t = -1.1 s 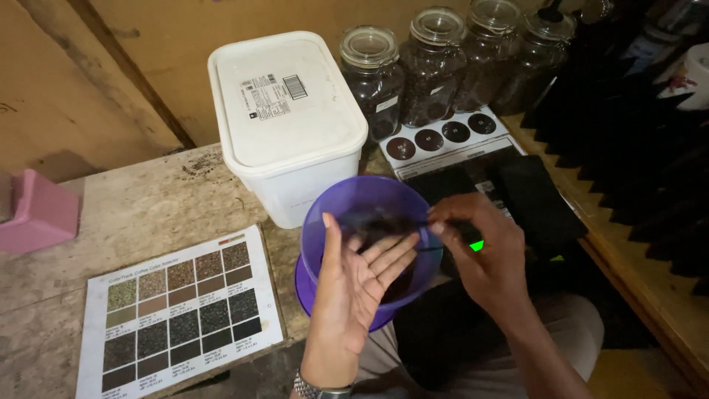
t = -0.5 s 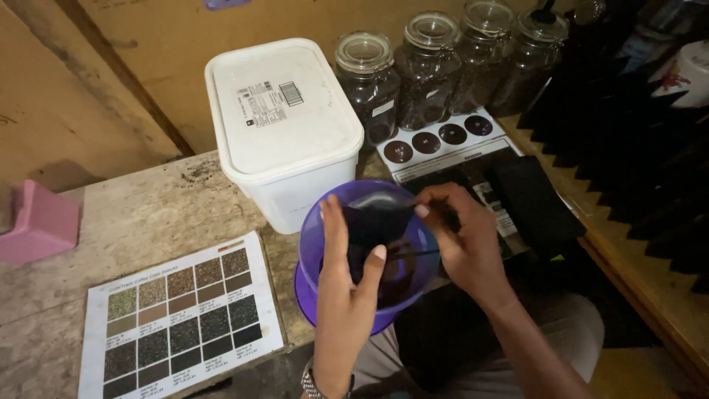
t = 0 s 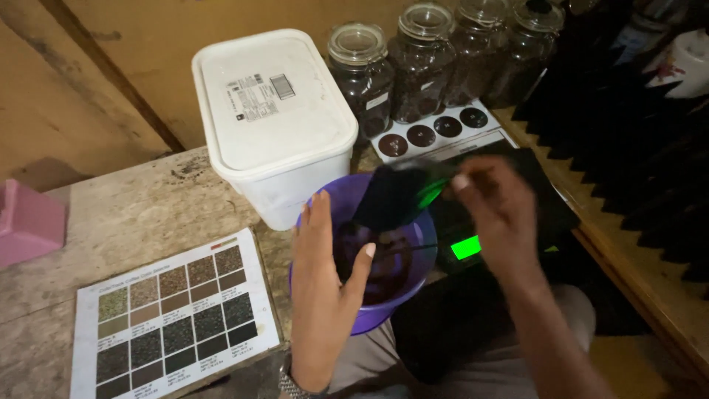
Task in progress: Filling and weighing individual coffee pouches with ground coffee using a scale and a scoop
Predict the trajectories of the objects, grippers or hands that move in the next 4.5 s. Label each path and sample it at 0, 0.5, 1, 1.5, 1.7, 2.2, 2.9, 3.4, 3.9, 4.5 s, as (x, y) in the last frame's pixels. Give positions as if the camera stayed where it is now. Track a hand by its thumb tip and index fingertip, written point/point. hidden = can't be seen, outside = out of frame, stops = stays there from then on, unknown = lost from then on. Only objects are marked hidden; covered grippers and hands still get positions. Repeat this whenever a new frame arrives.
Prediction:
black coffee pouch: (401, 195) (490, 146) (460, 181) (461, 176) (457, 177) (457, 177) (457, 177) (457, 177) (457, 177) (452, 184)
flat black coffee pouch: (543, 199) (543, 199) hidden hidden hidden (530, 178) (537, 178) (540, 170) (543, 167) (545, 167)
left hand: (369, 245)/(326, 195) (383, 256)/(357, 217) (386, 254)/(361, 217) (388, 253)/(364, 219) (387, 251)/(365, 220) (390, 253)/(367, 222) (392, 256)/(370, 225) (392, 259)/(373, 226) (419, 215)/(407, 183) (467, 152)/(457, 140)
right hand: (458, 182)/(458, 175) (550, 139)/(557, 136) (506, 160)/(508, 155) (517, 159)/(513, 146) (515, 173)/(519, 158) (513, 200)/(522, 186) (517, 198)/(519, 195) (518, 195)/(519, 193) (520, 197)/(521, 193) (522, 192)/(523, 187)

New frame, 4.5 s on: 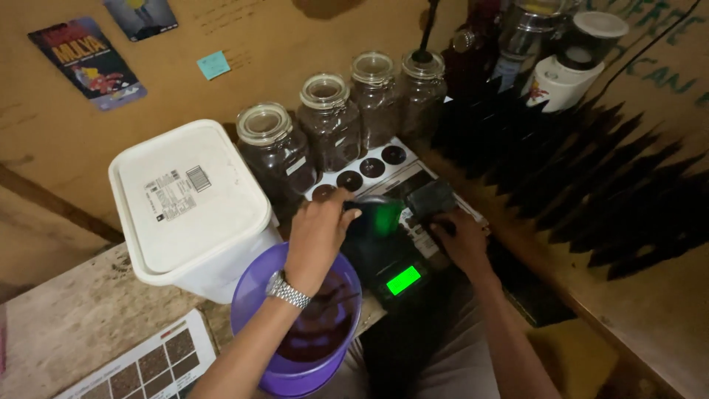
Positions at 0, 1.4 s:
black coffee pouch: (372, 225) (444, 258)
left hand: (360, 211)/(352, 201) (448, 253)/(443, 238)
right hand: (433, 220)/(435, 214) (462, 253)/(471, 242)

